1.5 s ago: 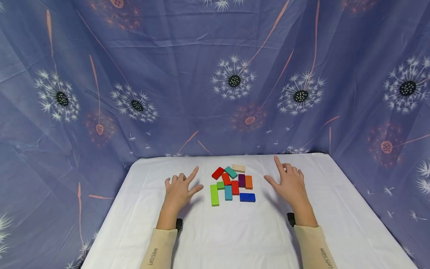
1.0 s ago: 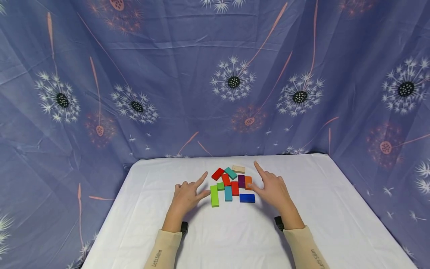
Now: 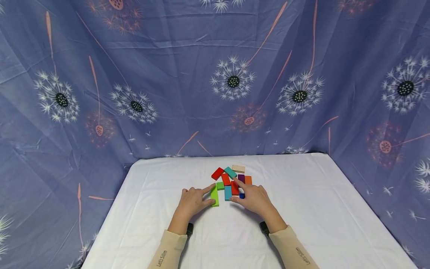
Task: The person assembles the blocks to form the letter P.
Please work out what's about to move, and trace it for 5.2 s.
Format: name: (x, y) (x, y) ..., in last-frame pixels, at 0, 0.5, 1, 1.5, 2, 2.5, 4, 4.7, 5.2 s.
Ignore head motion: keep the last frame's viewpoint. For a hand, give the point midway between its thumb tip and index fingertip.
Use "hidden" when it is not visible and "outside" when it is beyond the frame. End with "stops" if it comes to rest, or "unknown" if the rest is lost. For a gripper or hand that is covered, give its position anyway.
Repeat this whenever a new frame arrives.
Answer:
long lime green block: (214, 196) (214, 196) (211, 196) (208, 196) (209, 196) (209, 196) (206, 195) stops
light blue block: (228, 193) (228, 193) (227, 193) (226, 194) (226, 196) (226, 197) (214, 203) (206, 214) (206, 212)
left hand: (215, 196) (214, 198) (210, 198) (208, 198) (208, 198) (208, 198) (205, 195) stops
right hand: (232, 191) (230, 195) (230, 195) (228, 197) (227, 199) (228, 201) (215, 205) (206, 218) (206, 216)

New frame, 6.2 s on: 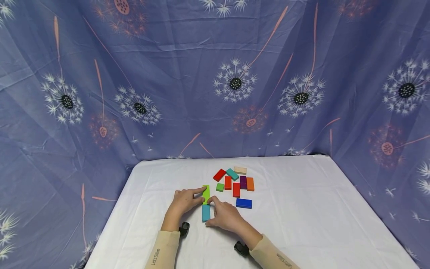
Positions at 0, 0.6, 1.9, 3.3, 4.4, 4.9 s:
orange block: (250, 184) (250, 184) (250, 183) (239, 186) (209, 223) (207, 230)
right hand: (206, 216) (236, 198) (252, 186) (241, 188) (210, 228) (208, 234)

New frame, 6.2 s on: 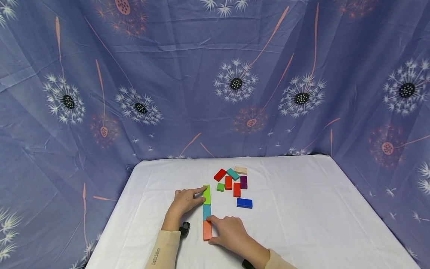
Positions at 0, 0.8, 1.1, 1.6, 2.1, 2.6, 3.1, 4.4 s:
right hand: (207, 235) (210, 221) (217, 205) (227, 185) (231, 182) stops

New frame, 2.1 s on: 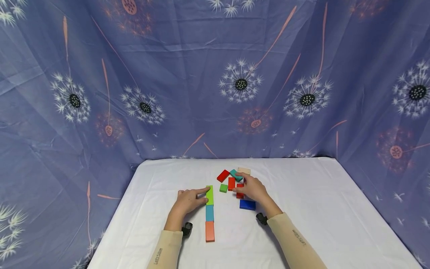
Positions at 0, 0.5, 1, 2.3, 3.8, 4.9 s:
red-orange block: (232, 184) (232, 184) (231, 184) (232, 184) (212, 177) (209, 179)
right hand: (234, 184) (233, 185) (233, 185) (234, 185) (213, 179) (211, 181)

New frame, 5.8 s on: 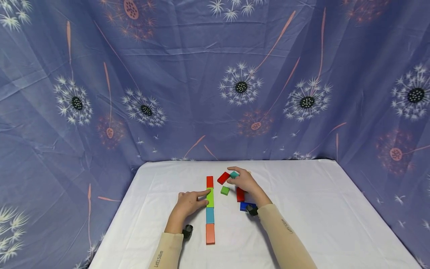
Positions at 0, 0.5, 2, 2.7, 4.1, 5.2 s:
bright red block: (240, 194) (240, 194) (237, 187) (224, 171) (211, 169) (211, 172)
right hand: (228, 176) (240, 182) (239, 187) (225, 172) (211, 169) (212, 173)

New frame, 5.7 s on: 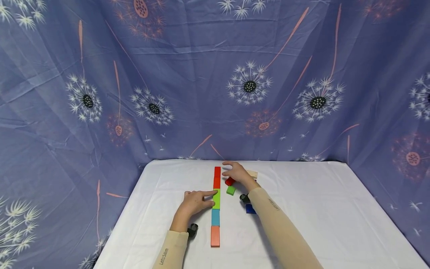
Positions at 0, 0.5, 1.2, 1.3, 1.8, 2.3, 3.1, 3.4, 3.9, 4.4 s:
teal block: (242, 177) (242, 177) (243, 177) (243, 177) (243, 177) (243, 177) (238, 167) (234, 165) (230, 167) (228, 170)
right hand: (223, 170) (243, 170) (247, 182) (247, 183) (247, 184) (249, 181) (244, 169) (239, 167) (235, 169) (234, 172)

